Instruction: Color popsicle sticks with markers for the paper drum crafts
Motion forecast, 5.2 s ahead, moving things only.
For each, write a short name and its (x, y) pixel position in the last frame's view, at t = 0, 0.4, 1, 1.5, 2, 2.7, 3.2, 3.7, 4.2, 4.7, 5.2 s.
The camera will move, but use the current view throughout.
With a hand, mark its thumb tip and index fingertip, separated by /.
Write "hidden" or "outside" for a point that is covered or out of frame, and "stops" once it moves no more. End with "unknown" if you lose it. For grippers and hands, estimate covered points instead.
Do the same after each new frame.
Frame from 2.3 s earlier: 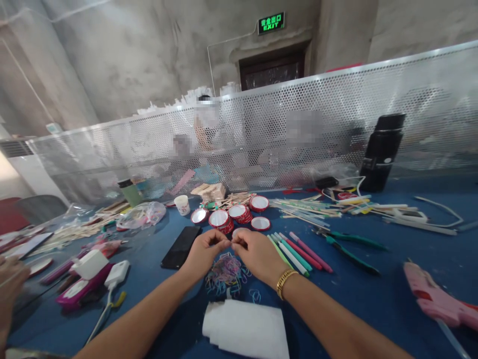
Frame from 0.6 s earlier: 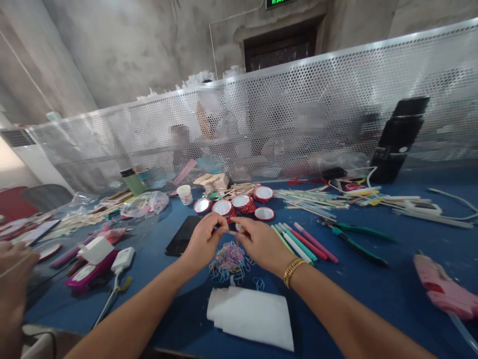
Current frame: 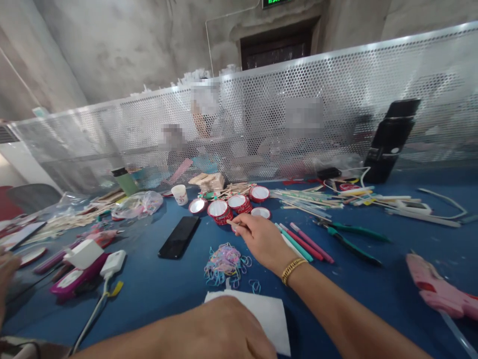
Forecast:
wooden popsicle stick: (233, 223) (233, 223) (232, 230) (236, 228) (238, 227) (232, 231) (233, 231) (234, 233) (229, 228) (224, 230) (216, 228)
left hand: outside (229, 225)/(231, 219) (229, 230)/(235, 235) (220, 223)/(218, 237) (237, 257)/(235, 263) (230, 232)/(231, 234) (230, 232)/(232, 232) (233, 233)/(229, 231) (223, 220)/(222, 229) (218, 215)/(222, 223) (219, 217)/(223, 225)
right hand: (239, 226)/(232, 227) (236, 223)/(236, 232) (234, 235)/(237, 244) (234, 229)/(235, 236) (237, 226)/(237, 230) (230, 234)/(236, 240) (231, 235)/(235, 240) (229, 238)/(235, 236) (231, 233)/(229, 240) (222, 236)/(226, 250) (313, 225)/(320, 224)

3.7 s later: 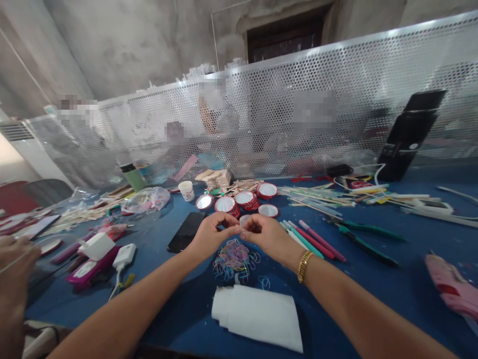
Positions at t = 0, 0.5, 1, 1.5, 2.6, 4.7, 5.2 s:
wooden popsicle stick: (242, 228) (237, 224) (233, 225) (225, 223) (232, 229) (227, 225) (228, 226)
purple-pink marker: (323, 241) (323, 241) (323, 241) (323, 241) (324, 239) (234, 218) (235, 218)
left hand: (241, 228)/(237, 227) (232, 216)/(230, 224) (226, 211)/(231, 218) (227, 212)/(231, 221) (237, 220)/(239, 231) (245, 229)/(245, 231) (246, 230)/(246, 231)
right hand: (238, 234)/(244, 232) (240, 229)/(237, 235) (231, 232)/(234, 245) (323, 223)/(330, 221) (314, 227)/(319, 229) unknown

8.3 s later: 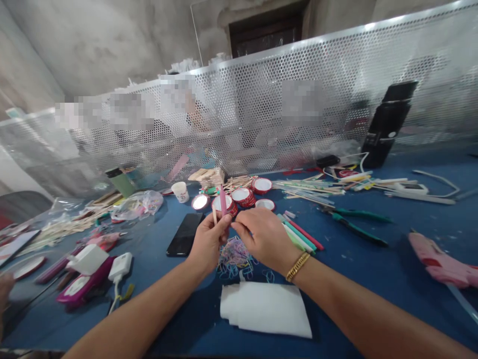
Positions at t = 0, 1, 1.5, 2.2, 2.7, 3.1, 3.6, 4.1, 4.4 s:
wooden popsicle stick: (215, 218) (218, 222) (228, 227) (222, 229) (227, 239) (222, 225) stops
purple-pink marker: (224, 210) (225, 212) (238, 218) (237, 225) (247, 210) (242, 219) (239, 222) stops
left hand: (233, 215)/(226, 223) (237, 219)/(230, 226) (247, 229)/(243, 233) (234, 226)/(226, 241) (251, 247)/(246, 235) (240, 220)/(235, 235) (242, 227)/(236, 230) (245, 231)/(237, 231) (242, 228)/(236, 231)
right hand: (235, 222)/(239, 231) (251, 217)/(250, 224) (238, 215)/(236, 221) (235, 221)/(235, 223) (245, 207)/(245, 211) (240, 214)/(238, 216) (238, 217)/(236, 222) stops

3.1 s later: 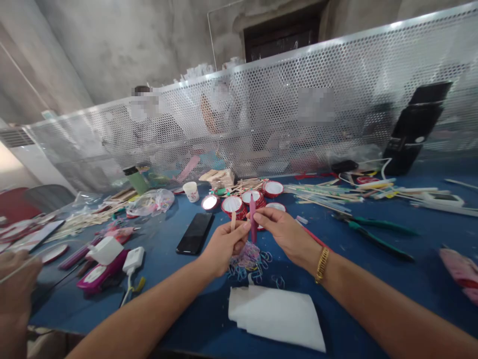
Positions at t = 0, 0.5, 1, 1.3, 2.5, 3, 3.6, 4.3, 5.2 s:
wooden popsicle stick: (233, 224) (232, 224) (235, 225) (235, 225) (241, 231) (263, 222) (251, 241) (244, 233) (244, 230)
purple-pink marker: (253, 220) (250, 223) (250, 225) (249, 226) (265, 221) (287, 198) (269, 217) (271, 231) (270, 237)
left hand: (253, 221)/(246, 236) (254, 228)/(247, 231) (257, 233)/(248, 232) (254, 229)/(247, 232) (260, 236)/(254, 245) (253, 229)/(256, 232) (261, 233)/(255, 242) (253, 227)/(251, 235) (253, 228)/(250, 238)
right hand: (252, 215)/(249, 217) (250, 218)/(247, 223) (249, 219)/(248, 223) (249, 220)/(247, 224) (247, 226)/(256, 215) (267, 202)/(277, 191) (253, 222)/(258, 209) (254, 221)/(259, 225) (254, 228)/(254, 225)

